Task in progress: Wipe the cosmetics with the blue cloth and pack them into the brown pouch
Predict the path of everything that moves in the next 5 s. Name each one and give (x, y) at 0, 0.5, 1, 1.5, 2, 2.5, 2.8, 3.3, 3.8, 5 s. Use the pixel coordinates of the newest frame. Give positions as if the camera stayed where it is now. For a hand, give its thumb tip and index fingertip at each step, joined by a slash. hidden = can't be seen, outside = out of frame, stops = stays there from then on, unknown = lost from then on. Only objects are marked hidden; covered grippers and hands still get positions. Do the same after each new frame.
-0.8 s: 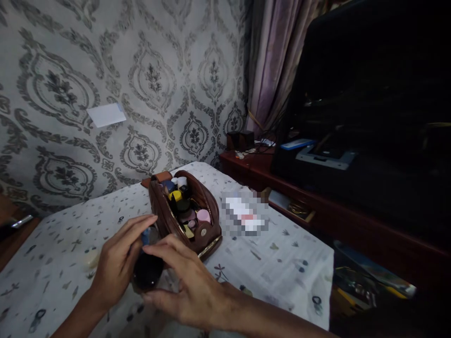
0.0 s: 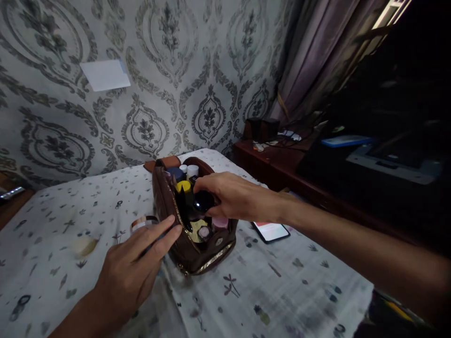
blue cloth: hidden hidden hidden hidden hidden (115, 274) (75, 284) (107, 279) (111, 296) (99, 313)
round black compact: (203, 202) (197, 208) (193, 213) (198, 212) (198, 212) hidden hidden hidden hidden hidden
small cream-colored jar: (144, 262) (144, 262) (144, 262) (144, 262) (144, 262) (144, 262) (144, 262) (138, 267) (131, 273) (120, 281)
left hand: (154, 248)/(179, 229) (155, 248)/(180, 229) (156, 247)/(181, 228) (152, 250)/(179, 231) (153, 251)/(179, 228) (113, 257)/(125, 233) (68, 258)/(79, 243) (106, 303)/(123, 274) (109, 286)/(125, 264) (100, 296)/(116, 261)
right hand: (210, 209)/(197, 201) (201, 215)/(196, 208) (199, 215)/(195, 210) (210, 236)/(217, 253) (208, 305)/(205, 310) (172, 322)/(167, 320) (146, 309)/(138, 297) (133, 274)/(132, 260) (116, 294)/(126, 265) (106, 304)/(117, 278)

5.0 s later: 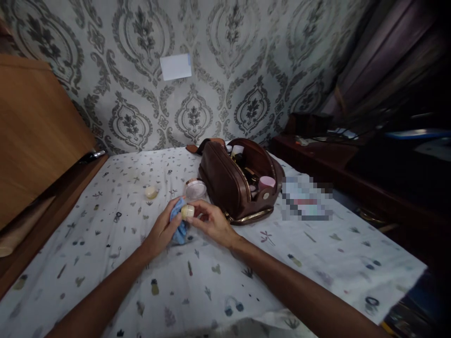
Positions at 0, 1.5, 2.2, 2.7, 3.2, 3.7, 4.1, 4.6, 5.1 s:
blue cloth: (178, 223) (176, 220) (176, 218) (175, 214) (179, 214) (181, 217) (182, 219) (179, 216) (177, 215)
left hand: (182, 211)/(185, 199) (171, 204)/(176, 197) (179, 210)/(181, 203) (170, 208)/(178, 198) (186, 215)/(183, 206) (188, 221)/(185, 211) (190, 224)/(186, 213) (187, 219)/(184, 209) (185, 218)/(182, 207)
right hand: (185, 219)/(185, 210) (187, 217)/(188, 207) (187, 217)/(189, 209) (189, 214)/(191, 209) (187, 219)/(188, 211) (188, 213)/(188, 210) (190, 211)/(194, 218) (191, 208)/(188, 208) (187, 217)/(189, 209)

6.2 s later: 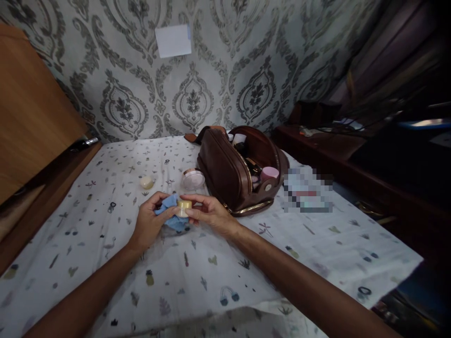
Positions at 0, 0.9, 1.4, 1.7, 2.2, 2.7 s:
blue cloth: (171, 214) (177, 214) (176, 215) (179, 211) (172, 221) (178, 225)
left hand: (178, 206)/(172, 205) (183, 210)/(184, 197) (179, 211)/(184, 201) (185, 217)/(186, 198) (179, 205)/(177, 207) (178, 204)/(184, 198)
right hand: (185, 212)/(179, 197) (185, 207)/(184, 200) (186, 209)/(185, 201) (188, 200)/(190, 210) (183, 212)/(186, 199) (185, 214)/(184, 199)

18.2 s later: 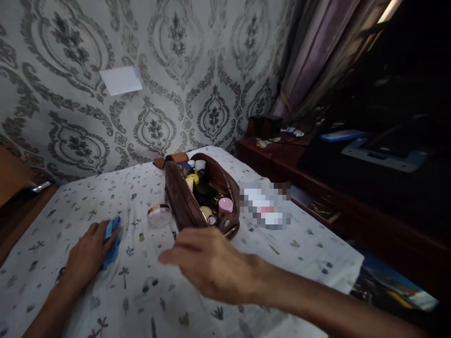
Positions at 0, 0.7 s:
blue cloth: (112, 240) (122, 261)
small cream-colored jar: (120, 239) (135, 253)
left hand: (116, 229)/(111, 226) (126, 243)/(132, 246)
right hand: (182, 256)/(159, 259) (127, 267)/(136, 246)

